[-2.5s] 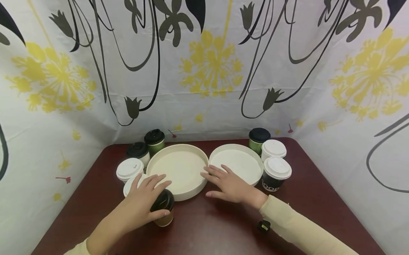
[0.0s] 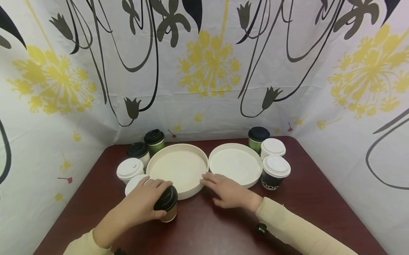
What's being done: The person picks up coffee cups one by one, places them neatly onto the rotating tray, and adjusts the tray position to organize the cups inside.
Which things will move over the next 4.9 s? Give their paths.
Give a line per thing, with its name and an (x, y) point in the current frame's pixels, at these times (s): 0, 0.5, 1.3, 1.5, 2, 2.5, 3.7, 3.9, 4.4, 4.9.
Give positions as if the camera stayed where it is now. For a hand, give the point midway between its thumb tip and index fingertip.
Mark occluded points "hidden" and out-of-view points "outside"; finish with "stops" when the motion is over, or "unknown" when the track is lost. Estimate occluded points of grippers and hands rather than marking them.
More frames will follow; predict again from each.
brown paper cup with black lid: (167, 203) (174, 191) (180, 174) (180, 174) (178, 174) (179, 178) (180, 179) (180, 179) (175, 178) (169, 178)
left hand: (172, 198) (178, 185) (186, 169) (186, 168) (184, 168) (185, 172) (186, 174) (186, 174) (197, 178) (205, 204)

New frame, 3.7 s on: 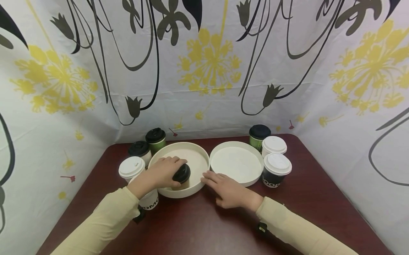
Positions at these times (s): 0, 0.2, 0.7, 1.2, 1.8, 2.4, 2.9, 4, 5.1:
brown paper cup with black lid: (181, 177) (181, 176) (169, 170) (152, 161) stops
left hand: (187, 173) (187, 172) (198, 176) (206, 202) (204, 202) (198, 203) (198, 203) (201, 206) (196, 206)

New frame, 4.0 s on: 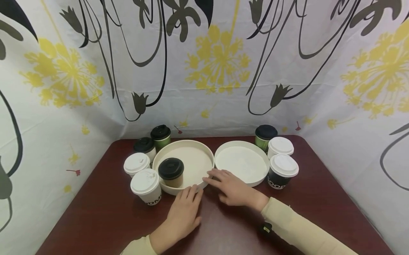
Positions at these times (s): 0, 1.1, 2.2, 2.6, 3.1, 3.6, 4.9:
left hand: (205, 205) (200, 205) (200, 208) (193, 207) (199, 206) (197, 206) (163, 179)

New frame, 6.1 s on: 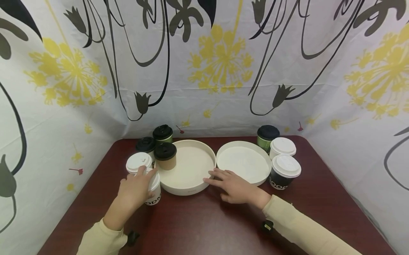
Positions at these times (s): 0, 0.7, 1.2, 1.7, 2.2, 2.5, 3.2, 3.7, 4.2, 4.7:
white paper cup with white lid: (150, 188) (150, 188) (150, 189) (153, 186) (157, 176) (163, 169) (172, 168) (172, 169) stops
left hand: (159, 182) (159, 182) (158, 183) (160, 180) (164, 171) (168, 164) (175, 161) (176, 163) (177, 165) (178, 166)

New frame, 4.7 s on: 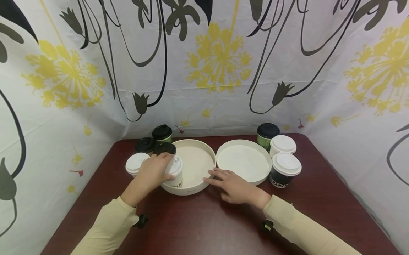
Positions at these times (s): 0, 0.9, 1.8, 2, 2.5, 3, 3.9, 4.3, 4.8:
white paper cup with white lid: (173, 172) (173, 172) (164, 167) stops
left hand: (177, 166) (176, 167) (200, 199) (200, 204) (199, 202) (194, 202) (179, 200) (191, 200) (184, 201)

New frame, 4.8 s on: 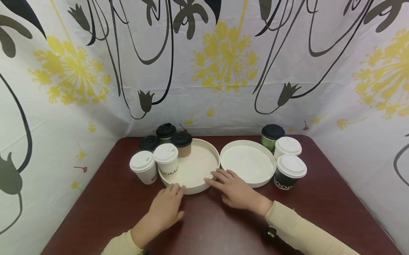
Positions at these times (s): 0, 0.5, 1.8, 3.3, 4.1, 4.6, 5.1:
left hand: (188, 200) (179, 197) (171, 194) (161, 168) (152, 158) stops

